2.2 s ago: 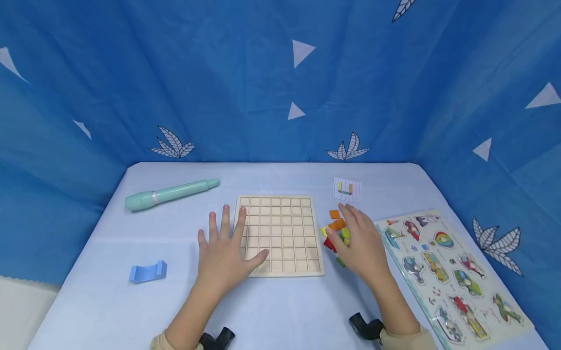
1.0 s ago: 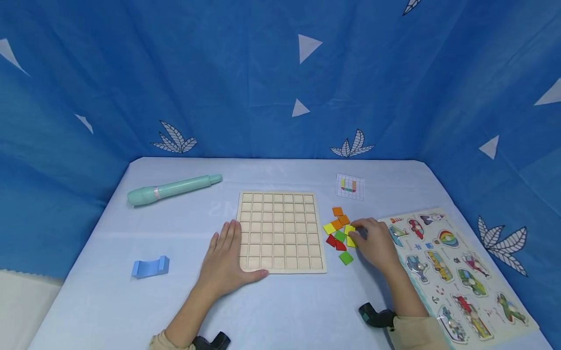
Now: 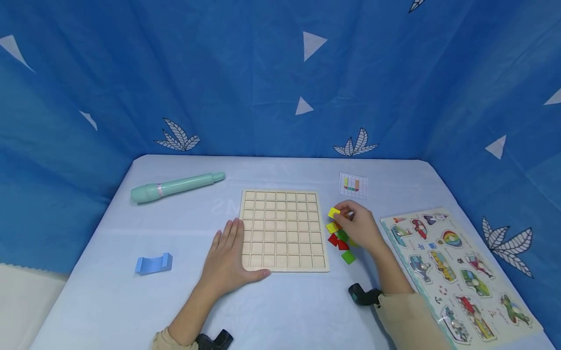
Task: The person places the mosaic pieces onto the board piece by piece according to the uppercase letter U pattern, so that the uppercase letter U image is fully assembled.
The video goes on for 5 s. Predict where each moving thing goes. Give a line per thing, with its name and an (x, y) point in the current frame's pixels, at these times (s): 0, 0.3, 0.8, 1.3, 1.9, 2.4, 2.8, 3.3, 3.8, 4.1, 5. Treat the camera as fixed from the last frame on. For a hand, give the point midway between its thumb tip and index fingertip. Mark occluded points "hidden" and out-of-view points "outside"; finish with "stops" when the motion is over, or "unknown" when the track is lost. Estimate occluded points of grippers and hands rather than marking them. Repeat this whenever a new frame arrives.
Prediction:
yellow square tile: (334, 213) (323, 207) (303, 199) (281, 199) (265, 201) (262, 201) stops
right hand: (334, 213) (323, 206) (304, 198) (280, 198) (265, 199) (261, 201) (260, 201) (258, 203) (261, 203) (272, 204) (334, 219)

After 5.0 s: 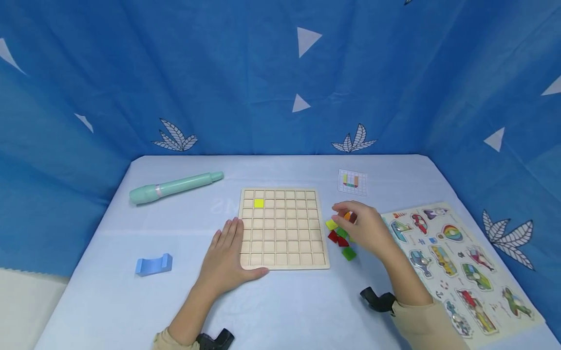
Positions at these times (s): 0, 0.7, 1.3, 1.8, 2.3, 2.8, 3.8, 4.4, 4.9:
yellow square tile: (354, 237) (354, 237) (354, 237) (354, 237) (355, 237) (355, 236) (346, 219) (311, 204) (279, 205)
right hand: (333, 216) (353, 224) (358, 227) (358, 230) (357, 234) (356, 238) (347, 222) (311, 204) (278, 204)

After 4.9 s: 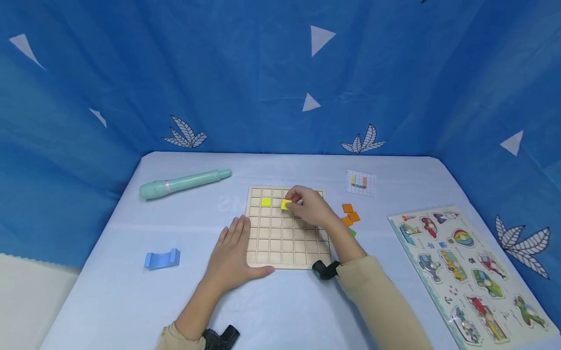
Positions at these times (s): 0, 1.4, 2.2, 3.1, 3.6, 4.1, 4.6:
yellow square tile: (287, 204) (265, 211) stops
right hand: (285, 203) (263, 211) (265, 212) (278, 208) (307, 208) (329, 211) (340, 213)

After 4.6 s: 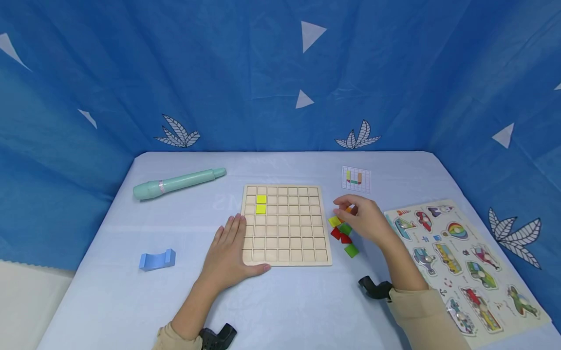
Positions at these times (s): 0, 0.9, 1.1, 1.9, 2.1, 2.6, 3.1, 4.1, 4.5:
yellow square tile: (334, 222) (334, 222) (334, 222) (334, 221) (335, 221) (336, 221) (330, 213) (273, 214) (261, 219)
right hand: (335, 209) (335, 212) (334, 213) (334, 220) (335, 222) (336, 223) (329, 214) (272, 214) (259, 219)

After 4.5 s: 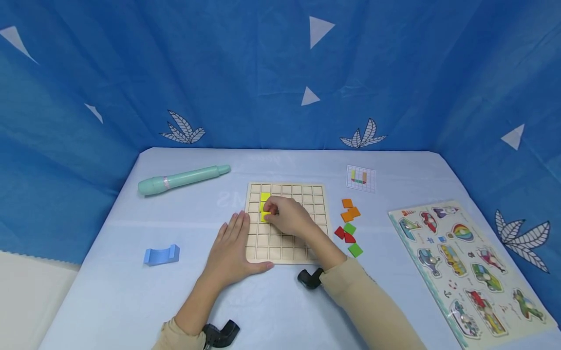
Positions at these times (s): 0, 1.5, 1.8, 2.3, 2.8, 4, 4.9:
right hand: (263, 217) (286, 218) (304, 217) (329, 220) (339, 224) (339, 229) (340, 237)

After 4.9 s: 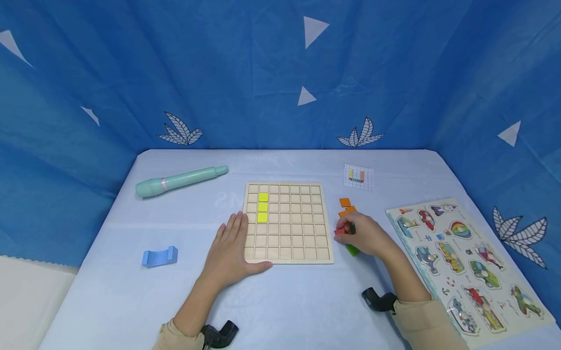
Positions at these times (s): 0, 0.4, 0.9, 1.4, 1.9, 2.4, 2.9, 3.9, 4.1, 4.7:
red square tile: (340, 230) (341, 231) (342, 232) (337, 223) (329, 220) (307, 218) (287, 220) (265, 226) stops
right hand: (337, 236) (338, 237) (336, 240) (332, 229) (321, 225) (300, 223) (280, 226) (258, 232) stops

